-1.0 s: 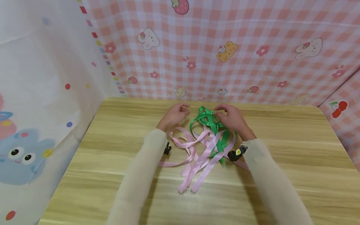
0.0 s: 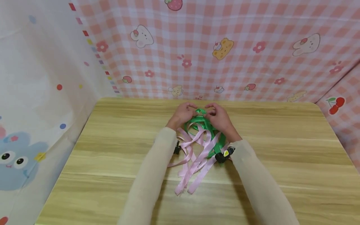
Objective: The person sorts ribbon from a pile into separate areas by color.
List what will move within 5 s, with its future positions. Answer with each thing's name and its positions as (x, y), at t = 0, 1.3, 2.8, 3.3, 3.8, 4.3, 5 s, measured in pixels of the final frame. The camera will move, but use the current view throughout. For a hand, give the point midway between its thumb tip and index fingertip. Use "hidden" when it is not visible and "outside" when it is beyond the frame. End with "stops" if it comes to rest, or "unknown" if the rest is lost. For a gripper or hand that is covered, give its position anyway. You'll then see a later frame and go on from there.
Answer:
green satin ribbon: (201, 112) (199, 135) (211, 138) (209, 138) (206, 134) (205, 134) (206, 120)
left hand: (197, 111) (194, 134) (160, 130) (147, 130) (137, 125) (129, 124) (135, 114)
right hand: (203, 112) (199, 134) (262, 136) (267, 135) (275, 134) (280, 135) (275, 119)

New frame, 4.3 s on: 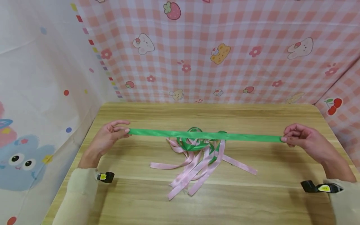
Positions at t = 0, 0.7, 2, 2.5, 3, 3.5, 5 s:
green satin ribbon: (205, 136) (206, 121) (202, 115) stops
green satin ribbon: (194, 148) (194, 148) (194, 148) (194, 148) (194, 148) (194, 148) (206, 122)
left hand: (132, 127) (137, 117) (139, 113) (138, 113) (145, 111) (185, 121) (182, 121)
right hand: (278, 136) (273, 120) (262, 114) (263, 114) (248, 119) (213, 135) (229, 119)

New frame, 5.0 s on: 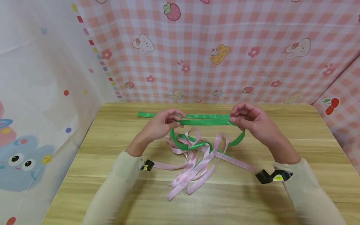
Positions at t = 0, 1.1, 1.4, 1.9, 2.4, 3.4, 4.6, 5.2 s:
green satin ribbon: (205, 122) (208, 136) (207, 136) (206, 135) (204, 139) (205, 129) (203, 121) (203, 120)
left hand: (181, 120) (162, 122) (161, 123) (148, 126) (137, 129) (133, 123) (138, 117) (139, 117)
right hand: (228, 118) (238, 130) (238, 136) (258, 134) (268, 137) (272, 128) (263, 120) (264, 120)

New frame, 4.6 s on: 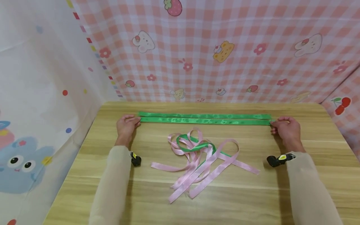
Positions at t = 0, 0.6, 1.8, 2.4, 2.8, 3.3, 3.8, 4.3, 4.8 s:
green satin ribbon: (197, 148) (197, 148) (197, 148) (195, 149) (197, 150) (197, 150) (198, 139) (197, 135) (200, 137)
left hand: (139, 117) (140, 116) (141, 118) (183, 138) (192, 149) (191, 147) (184, 134) (170, 128) (162, 131)
right hand: (269, 120) (269, 120) (258, 120) (204, 141) (194, 148) (200, 143) (210, 133) (223, 129) (241, 129)

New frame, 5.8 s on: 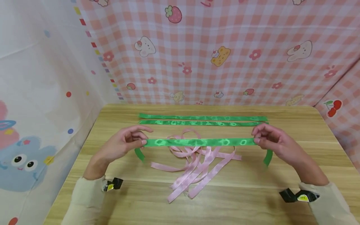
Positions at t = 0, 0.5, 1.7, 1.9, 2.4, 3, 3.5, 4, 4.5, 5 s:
green satin ribbon: (201, 142) (202, 145) (206, 144) (207, 142) (207, 134) (207, 124) (204, 125) stops
left hand: (150, 136) (139, 139) (128, 137) (127, 134) (131, 127) (136, 119) (137, 120) (138, 121) (138, 121) (134, 122)
right hand: (250, 138) (264, 139) (282, 140) (283, 139) (280, 130) (273, 122) (266, 124) stops

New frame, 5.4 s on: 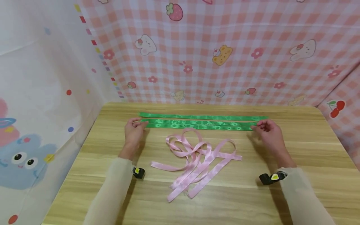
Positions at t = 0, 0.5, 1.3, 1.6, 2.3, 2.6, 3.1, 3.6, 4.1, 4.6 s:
pink satin ribbon: (191, 129) (191, 129) (196, 138) (196, 140) (193, 145) (191, 141) (200, 140) (201, 146) (206, 150) (210, 152)
left hand: (146, 120) (176, 125) (186, 143) (188, 145) (186, 140) (178, 138) (169, 135) (162, 136) (152, 145) (142, 144)
right hand: (249, 126) (207, 136) (203, 148) (204, 146) (201, 142) (210, 133) (227, 128) (238, 137) (256, 140) (276, 148)

